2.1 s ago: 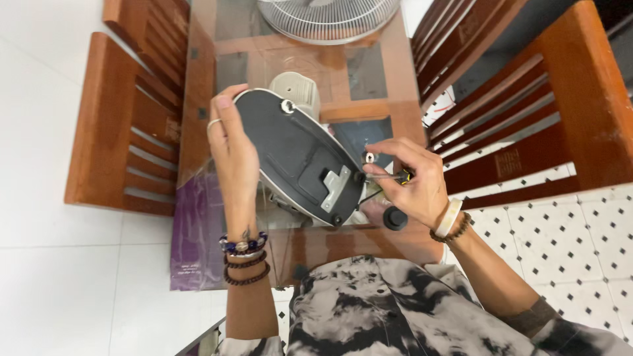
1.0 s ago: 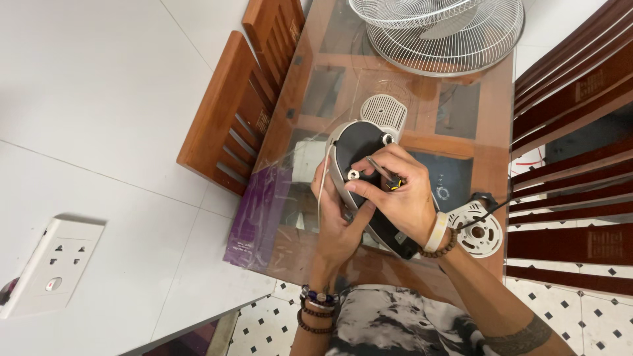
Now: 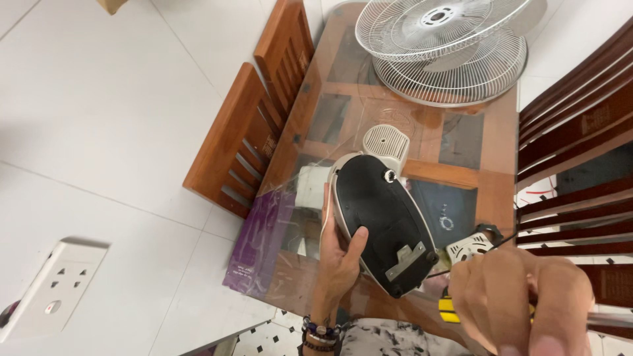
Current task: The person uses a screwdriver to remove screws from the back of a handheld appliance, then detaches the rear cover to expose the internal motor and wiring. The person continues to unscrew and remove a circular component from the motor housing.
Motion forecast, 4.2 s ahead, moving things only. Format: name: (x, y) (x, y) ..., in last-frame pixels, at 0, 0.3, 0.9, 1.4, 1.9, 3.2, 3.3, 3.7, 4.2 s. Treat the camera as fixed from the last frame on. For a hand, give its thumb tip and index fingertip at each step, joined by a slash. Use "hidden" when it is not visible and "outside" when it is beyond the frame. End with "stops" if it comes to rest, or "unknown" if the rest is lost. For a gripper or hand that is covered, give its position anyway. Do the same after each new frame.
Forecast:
white fan body with black base plate and motor: (382, 223) (372, 217) (371, 221) (372, 221) (378, 217) (376, 218) (374, 217) stops
yellow and black screwdriver: (455, 307) (470, 232) (397, 207) (396, 232) (423, 219) (434, 213) (448, 212) (406, 223) (389, 199)
small black and white round foot: (390, 224) (426, 235) (359, 201) (358, 217) (356, 214) (355, 211) (353, 210) (360, 213) (357, 205)
left hand: (365, 228)/(330, 185) (355, 221)/(324, 183) (359, 221)/(340, 198) (366, 226)/(356, 206) (360, 221)/(356, 204) (360, 219)/(354, 202) (360, 217)/(352, 202) (364, 221)/(353, 204) (365, 219)/(350, 195)
right hand: outside/(530, 327) (427, 251)/(432, 222) (364, 212)/(372, 203) (365, 220)/(373, 222) (419, 232)/(408, 211) (440, 233)/(437, 208) (449, 229)/(453, 211) (376, 228)/(380, 209) (364, 206)/(368, 207)

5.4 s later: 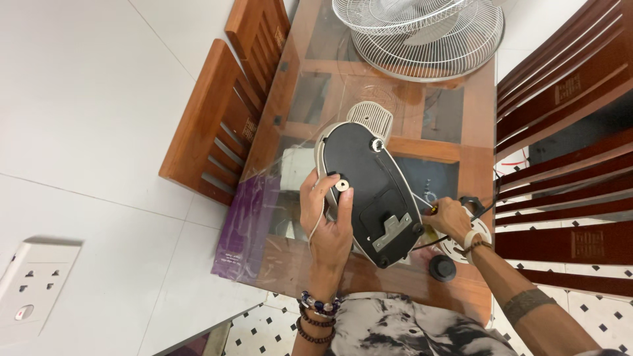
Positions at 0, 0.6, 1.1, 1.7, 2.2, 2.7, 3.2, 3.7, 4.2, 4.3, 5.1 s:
yellow and black screwdriver: (431, 209) (396, 183) (382, 188) (379, 192) (382, 189) (387, 186) (388, 176) (386, 175) (379, 174) (373, 172) (384, 164)
left hand: (348, 190)/(336, 176) (348, 189)/(334, 176) (350, 191)/(338, 174) (353, 193)/(341, 177) (354, 193)/(343, 178) (358, 194)/(347, 178) (359, 194)/(320, 166) (361, 196)/(311, 169) (363, 198)/(317, 171) (361, 195)/(325, 173) (346, 191)/(336, 173)
right hand: (421, 218)/(428, 212) (364, 190)/(364, 186) (355, 194)/(360, 182) (365, 198)/(360, 182) (361, 196)/(365, 183) (357, 190)/(356, 174) (360, 185)/(354, 178) (355, 181)/(351, 171) (349, 183)/(347, 171) (348, 182)/(347, 171) (347, 184)/(359, 181)

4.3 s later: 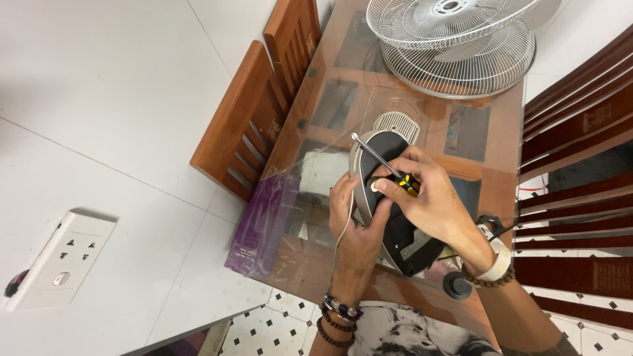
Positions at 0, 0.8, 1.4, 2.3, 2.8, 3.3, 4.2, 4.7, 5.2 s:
white fan body with black base plate and motor: (391, 208) (394, 208) (398, 209) stops
yellow and black screwdriver: (404, 180) (415, 172) (463, 214) (442, 203) (429, 199) (435, 192) (442, 205) (440, 204) (437, 201)
left hand: (389, 201)/(357, 175) (376, 195)/(368, 177) (375, 196)/(370, 177) (375, 194)/(369, 175) (373, 194)/(368, 173) (371, 192)/(368, 173) (379, 196)/(375, 176) stops
right hand: (378, 187)/(378, 176) (377, 189)/(388, 187) (474, 225)/(474, 206) (473, 234)/(459, 206) (452, 230)/(455, 207) (449, 220)/(467, 197) (470, 236)/(468, 193) (466, 229)/(457, 203) (466, 240)/(475, 206)

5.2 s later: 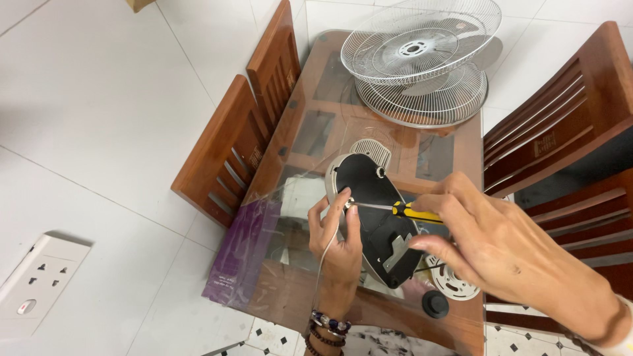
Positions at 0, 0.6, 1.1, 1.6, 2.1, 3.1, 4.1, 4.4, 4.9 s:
white fan body with black base plate and motor: (374, 221) (376, 222) (378, 226) (386, 222) (384, 220) (382, 222) (392, 221) (398, 222) (399, 221)
yellow and black screwdriver: (402, 210) (405, 212) (418, 220) (431, 220) (411, 202) (376, 196) (427, 195) (416, 200) (420, 197)
small black and white round foot: (349, 203) (353, 204) (356, 207) (368, 205) (364, 203) (348, 196) (373, 194) (383, 193) (385, 194)
small metal screw: (351, 203) (355, 204) (358, 207) (369, 206) (365, 203) (354, 198) (375, 195) (386, 197) (387, 196)
left hand: (353, 211)/(346, 193) (357, 212)/(349, 191) (362, 216)/(353, 193) (373, 210)/(333, 182) (370, 207)/(336, 177) (359, 197)/(334, 167) (380, 195)/(345, 165) (390, 195)/(358, 166) (392, 195)/(357, 164)
right hand: (429, 242)/(434, 212) (433, 242)/(437, 214) (462, 244)/(456, 215) (481, 239)/(453, 211) (446, 223)/(418, 187) (434, 203)/(417, 187) (452, 201)/(450, 194) (459, 212)/(444, 198) (468, 205)/(444, 180)

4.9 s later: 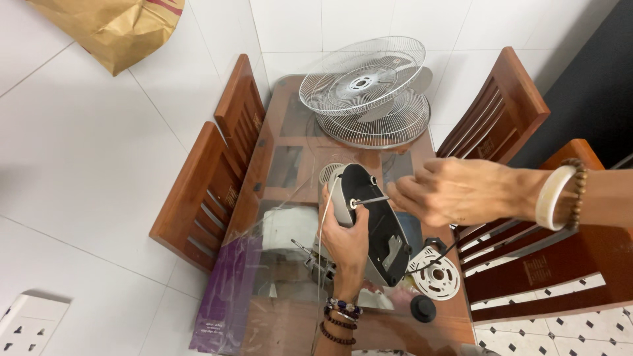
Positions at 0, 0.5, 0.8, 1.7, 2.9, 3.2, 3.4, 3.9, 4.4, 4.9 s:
white fan body with black base plate and motor: (370, 224) (369, 223) (373, 226) (346, 230) (323, 300) (329, 304) (330, 303) (341, 307) (342, 291) (340, 298)
yellow and black screwdriver: (381, 199) (374, 200) (380, 201) (411, 193) (385, 293) (388, 292) (386, 283) (385, 288) (386, 285) (381, 292)
small black and white round foot: (353, 204) (351, 204) (355, 205) (320, 218) hidden hidden hidden hidden hidden hidden
left hand: (359, 203)/(324, 183) (358, 202)/(326, 183) (364, 204)/(332, 185) (327, 212)/(296, 193) (288, 309)/(258, 291) (299, 307)/(268, 289) (302, 319)/(272, 299) outside/(306, 349) (297, 332)/(310, 336) (342, 257)/(313, 241)
right hand: (419, 196)/(396, 180) (412, 194)/(397, 181) (413, 210)/(390, 193) (412, 210)/(414, 198) (371, 310)/(364, 278) (374, 312)/(370, 276) (376, 309)/(369, 271) (379, 312)/(368, 283) (378, 308)/(371, 282) (380, 308)/(365, 290)

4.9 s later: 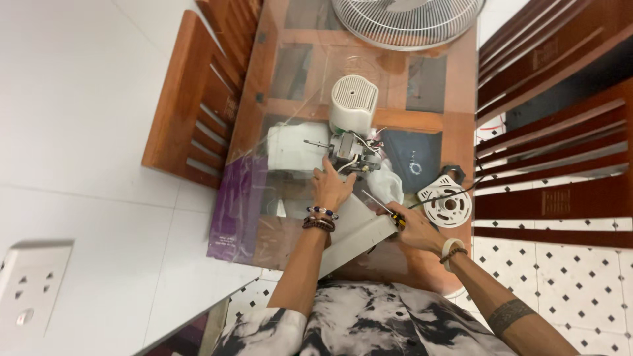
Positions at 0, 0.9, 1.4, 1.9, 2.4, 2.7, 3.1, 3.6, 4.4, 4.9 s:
white fan body with black base plate and motor: (350, 220) (347, 224) (346, 220) (348, 222) (350, 221) (350, 220) (349, 217) (345, 217) (313, 213) (310, 193)
yellow and black screwdriver: (396, 218) (444, 214) (447, 232) (448, 214) (469, 193) (475, 190) (475, 200) (462, 196) (479, 183) (507, 204)
round white slotted motor cover plate: (446, 203) (446, 203) (446, 203) (446, 203) (444, 198) (446, 202) (440, 201) (424, 195) (441, 179) (462, 199)
left hand: (355, 177)/(323, 156) (344, 188)/(321, 168) (345, 187)/(318, 172) (346, 187)/(322, 174) (349, 187)/(324, 174) (349, 186)/(325, 174) (350, 181)/(331, 170) (341, 177)/(335, 180) (330, 184)/(315, 163) (358, 205)/(360, 177)
right hand: (393, 232)/(378, 214) (441, 221)/(439, 209) (440, 236)/(442, 227) (442, 216)/(442, 207) (459, 190)/(459, 194) (463, 188)/(468, 187) (460, 200)/(470, 199) (447, 197)/(448, 197) (466, 174)/(465, 173) (493, 196)/(491, 194)

